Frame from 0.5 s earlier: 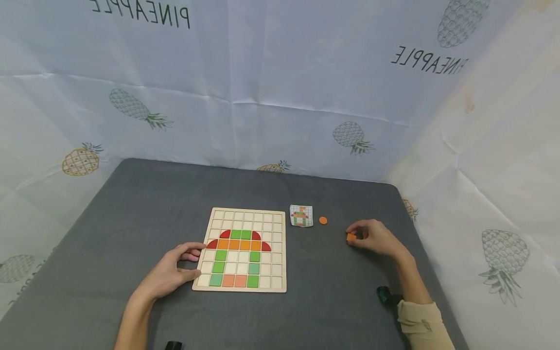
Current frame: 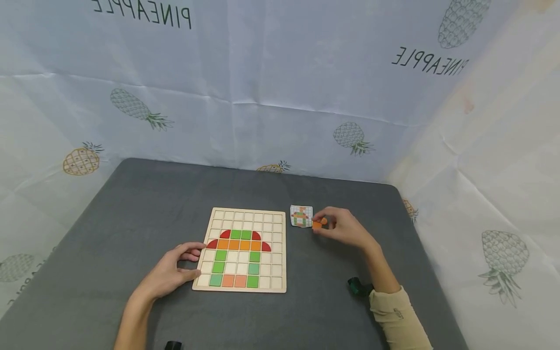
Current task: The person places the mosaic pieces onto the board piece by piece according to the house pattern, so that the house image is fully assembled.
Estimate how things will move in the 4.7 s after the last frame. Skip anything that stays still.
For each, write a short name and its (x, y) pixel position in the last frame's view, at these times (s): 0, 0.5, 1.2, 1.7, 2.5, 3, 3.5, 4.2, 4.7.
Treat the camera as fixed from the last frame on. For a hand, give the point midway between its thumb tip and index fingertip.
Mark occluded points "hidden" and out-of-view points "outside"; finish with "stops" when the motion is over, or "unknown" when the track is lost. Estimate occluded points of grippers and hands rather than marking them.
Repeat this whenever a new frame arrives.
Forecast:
orange square tile: (317, 226) (276, 224) (248, 226) stops
orange round tile: (324, 221) (324, 221) (324, 221) (324, 221) (324, 221) (323, 221) (323, 222) (319, 218) (288, 211)
right hand: (314, 229) (272, 226) (243, 228) (245, 229) (273, 221) (306, 220) (320, 225) (318, 220) (284, 215)

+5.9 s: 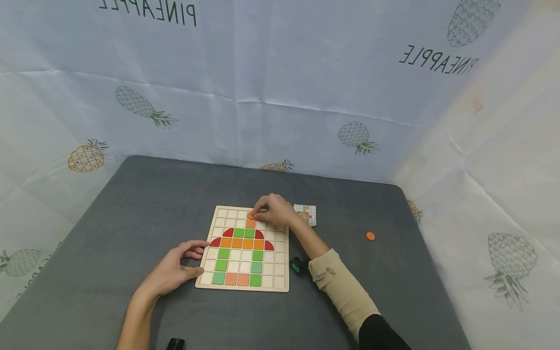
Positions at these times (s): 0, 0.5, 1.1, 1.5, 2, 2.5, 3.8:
orange round tile: (370, 236) (370, 236) (370, 236) (371, 236) (371, 236) (371, 236) (313, 214)
right hand: (250, 218) (252, 217) (284, 215) (321, 217) (358, 232) (370, 239) (315, 217)

